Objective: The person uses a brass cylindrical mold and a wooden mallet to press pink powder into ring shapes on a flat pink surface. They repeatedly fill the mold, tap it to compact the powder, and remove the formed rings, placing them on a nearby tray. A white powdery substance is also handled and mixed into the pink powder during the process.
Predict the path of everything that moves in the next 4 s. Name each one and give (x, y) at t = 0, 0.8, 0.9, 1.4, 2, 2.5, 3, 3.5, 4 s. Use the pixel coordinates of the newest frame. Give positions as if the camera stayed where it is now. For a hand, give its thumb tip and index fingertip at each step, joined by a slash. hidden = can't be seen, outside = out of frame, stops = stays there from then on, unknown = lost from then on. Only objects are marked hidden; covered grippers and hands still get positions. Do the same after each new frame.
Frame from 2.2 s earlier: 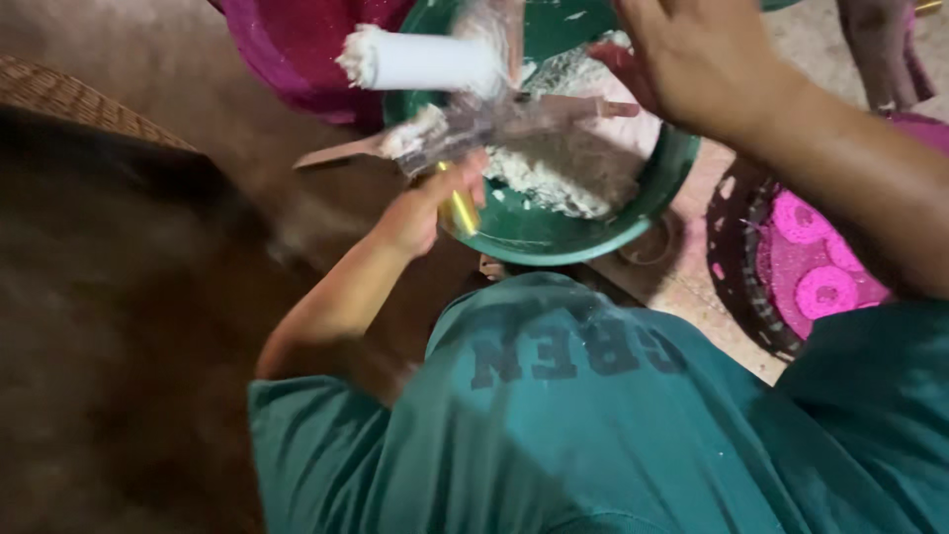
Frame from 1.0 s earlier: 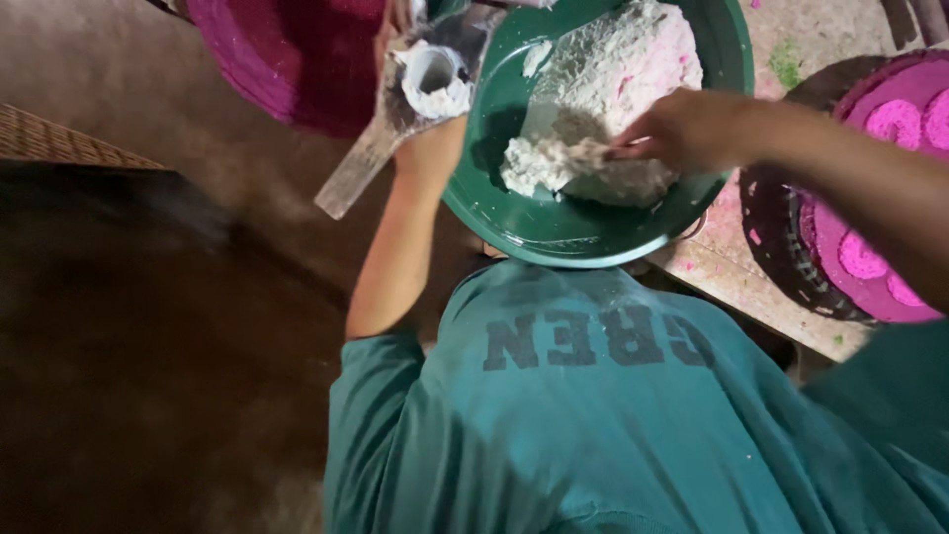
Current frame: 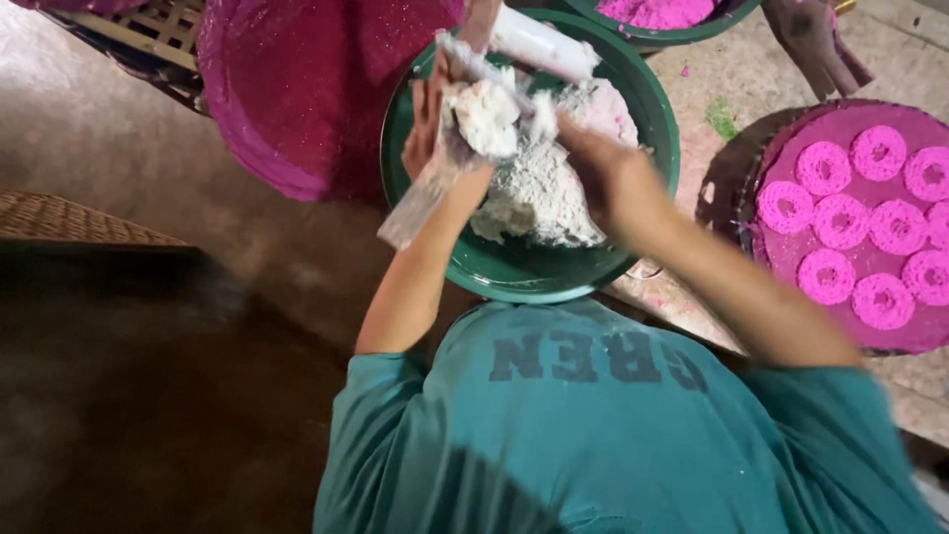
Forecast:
wooden press mold with brass cylinder: (467, 136) (499, 144) (490, 149) (472, 145) (450, 149) (459, 134) (474, 114) (421, 71) (659, 234)
wooden-handled white plunger: (504, 30) (545, 52) (553, 65) (533, 74) (491, 72) (489, 56) (486, 15) (471, 4) (903, 219)
wooden dough spatula: (512, 92) (577, 127) (530, 142) (533, 139) (540, 149) (544, 146) (546, 94) (544, 148) (543, 157)
left hand: (495, 107)/(453, 47) (497, 128)/(468, 65) (534, 160)/(498, 75) (504, 172)/(491, 124) (491, 150)/(458, 75) (488, 136)/(454, 69) (495, 87)/(472, 24) (469, 102)/(471, 80) (687, 278)/(692, 225)
right hand: (579, 175)/(547, 119) (614, 142)/(593, 128) (589, 155)/(543, 149) (609, 164)/(604, 143) (623, 170)/(615, 160) (648, 185)/(624, 168) (578, 163)/(566, 136) (599, 164)/(594, 106) (906, 243)/outside

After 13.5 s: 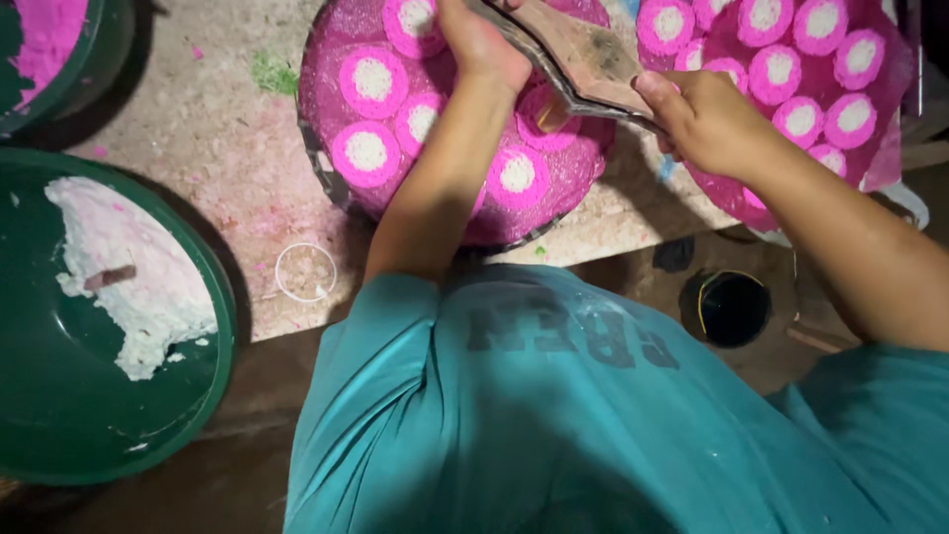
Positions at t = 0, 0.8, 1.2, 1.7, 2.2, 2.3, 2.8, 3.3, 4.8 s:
wooden press mold with brass cylinder: (556, 92) (544, 78) (593, 37) outside (111, 48) (105, 56) (151, 96) stops
wooden-handled white plunger: (590, 56) (585, 45) (633, 34) outside (91, 37) (87, 51) (99, 87) stops
round pink mesh sheet with dough rings: (452, 111) (452, 111) (452, 111) (452, 111) (452, 111) (452, 111) (410, 126) (429, 107) outside
left hand: outside outside/(506, 14) (506, 57)/(489, 30) (341, 246)/(323, 203) (172, 312)/(190, 302) (170, 309)/(186, 300) (216, 228)/(217, 205) (290, 128)/(275, 109) outside
right hand: (644, 79)/(654, 123) (629, 68)/(634, 99) (666, 66)/(648, 98) (453, 11)/(454, 30) (126, 119)/(145, 87) (126, 138)/(141, 101) (491, 115)/(498, 101) (538, 83)/(547, 77) outside

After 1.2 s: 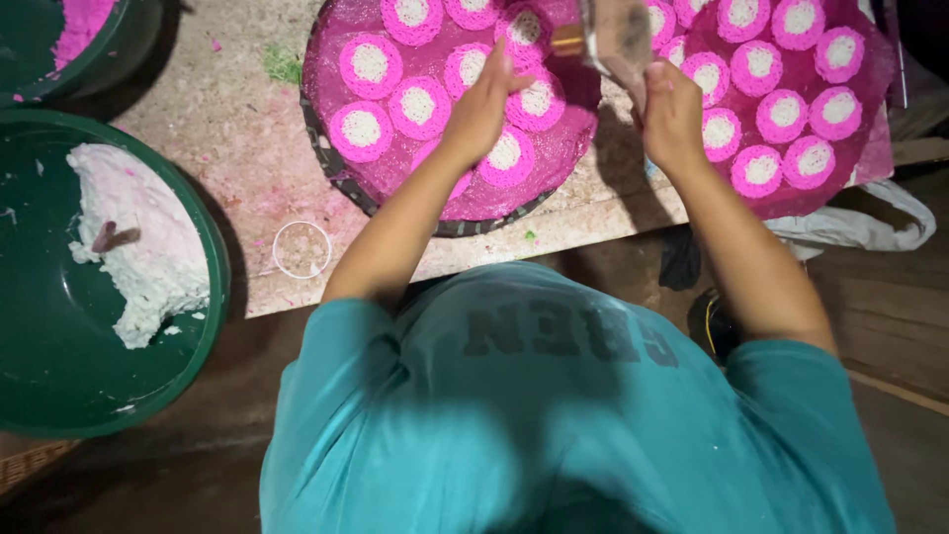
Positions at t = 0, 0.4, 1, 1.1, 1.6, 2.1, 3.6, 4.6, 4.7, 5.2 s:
wooden press mold with brass cylinder: (587, 37) outside (141, 58) (136, 66) (175, 100) (175, 100) (175, 100) (175, 100) (175, 100) outside
wooden-handled white plunger: (626, 33) outside (125, 49) (121, 62) (130, 95) (130, 95) (130, 95) (130, 95) (130, 95) (42, 2)
round pink mesh sheet with dough rings: (452, 89) (452, 89) (452, 89) (452, 89) (418, 130) (435, 111) outside outside stops
white plastic ring: (302, 249) (302, 249) (302, 249) (302, 249) (302, 249) (302, 249) (302, 249) (302, 249) (302, 249) (234, 218)
left hand: (503, 58)/(489, 34) (342, 236)/(326, 194) (185, 298)/(202, 289) (183, 295)/(198, 287) (227, 219)/(229, 197) (301, 129)/(287, 112) outside (156, 232)/(119, 223) (170, 228)/(147, 221) (191, 213)/(191, 208)
right hand: (657, 61)/(643, 95) (450, 13)/(452, 32) (153, 123)/(171, 94) (152, 141)/(166, 106) (491, 115)/(497, 101) (537, 84)/(546, 79) outside (216, 79)/(205, 76) (186, 87)/(169, 77) (70, 67)/(112, 30)

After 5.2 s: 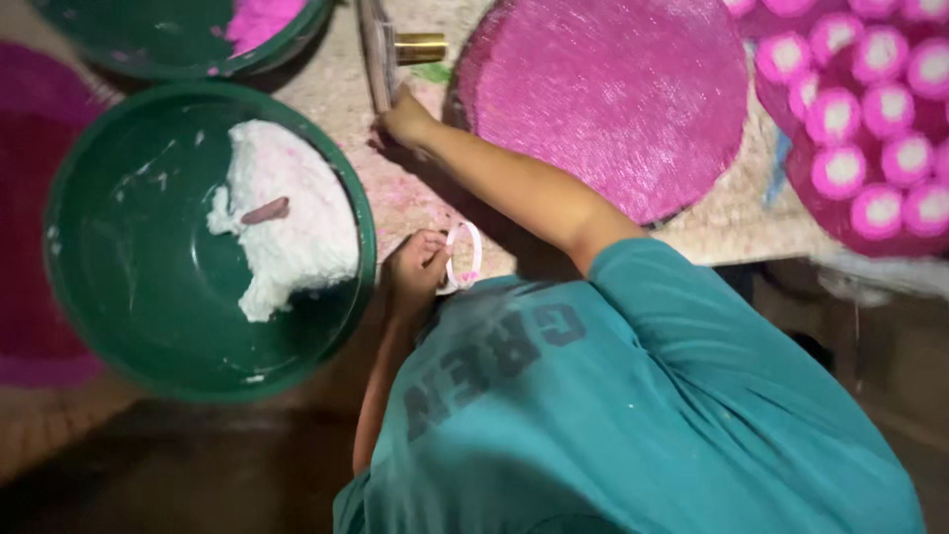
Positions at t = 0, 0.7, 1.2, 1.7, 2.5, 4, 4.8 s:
wooden press mold with brass cylinder: (391, 49) (645, 193) (697, 408) (400, 356) (168, 352) (270, 297) (185, 258)
wooden-handled white plunger: (372, 49) (634, 205) (747, 430) (687, 315) (134, 264) (289, 193) (110, 177)
wooden dough spatula: (265, 211) (265, 211) (265, 211) (265, 211) (258, 187) (304, 296) (274, 259)
white plastic ring: (461, 257) (562, 222) (601, 210) stops
left hand: (450, 250)/(449, 246) (580, 238)/(561, 167) (714, 438)/(727, 399) (468, 343)/(476, 345) (214, 327)/(181, 322) (292, 293)/(240, 255) (164, 231)/(89, 216)
right hand: (375, 104)/(405, 78) (664, 284)/(649, 242) (845, 426)/(816, 355) (771, 294)/(783, 267) (298, 190)/(287, 182) (368, 291)/(323, 284) (323, 268)/(292, 252)

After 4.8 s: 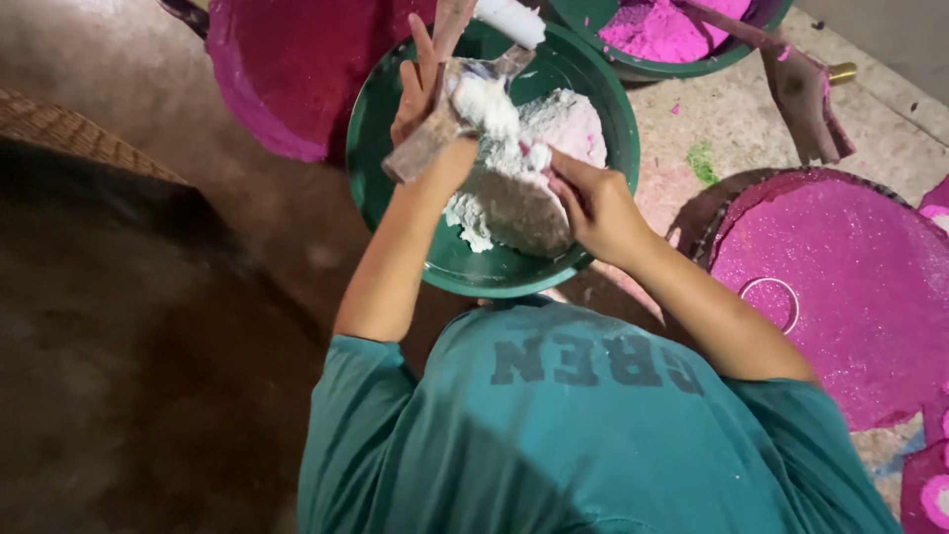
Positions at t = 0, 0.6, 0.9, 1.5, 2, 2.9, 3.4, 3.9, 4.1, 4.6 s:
wooden press mold with brass cylinder: (463, 110) (475, 162) (503, 154) (452, 115) (441, 88) (386, 82) (604, 241) (793, 338) (884, 303) outside
wooden-handled white plunger: (477, 18) (546, 92) (582, 81) (505, 34) (493, 16) outside (792, 219) (896, 366) outside outside
wooden dough spatula: (526, 151) (545, 163) (533, 148) (521, 148) (532, 161) (570, 95) (587, 159) stops
white plastic ring: (768, 307) (768, 307) (768, 307) (768, 307) (768, 307) (768, 307) (768, 307) (768, 307) (781, 301) (816, 286)
left hand: (471, 80)/(445, 35) (503, 180)/(505, 134) (525, 171)/(522, 104) (485, 107)/(462, 56) (473, 107)/(451, 47) (438, 116)/(440, 89) (625, 292)/(652, 235) (837, 394)/(854, 361) (892, 344)/(910, 304) (815, 274)/(811, 260)
right hand: (562, 182)/(550, 154) (612, 194)/(591, 172) (596, 185)/(591, 163) (566, 191)/(550, 151) (589, 173)/(586, 162) (601, 142)/(592, 131) (877, 197)/(889, 88) (875, 396)/outside outside outside

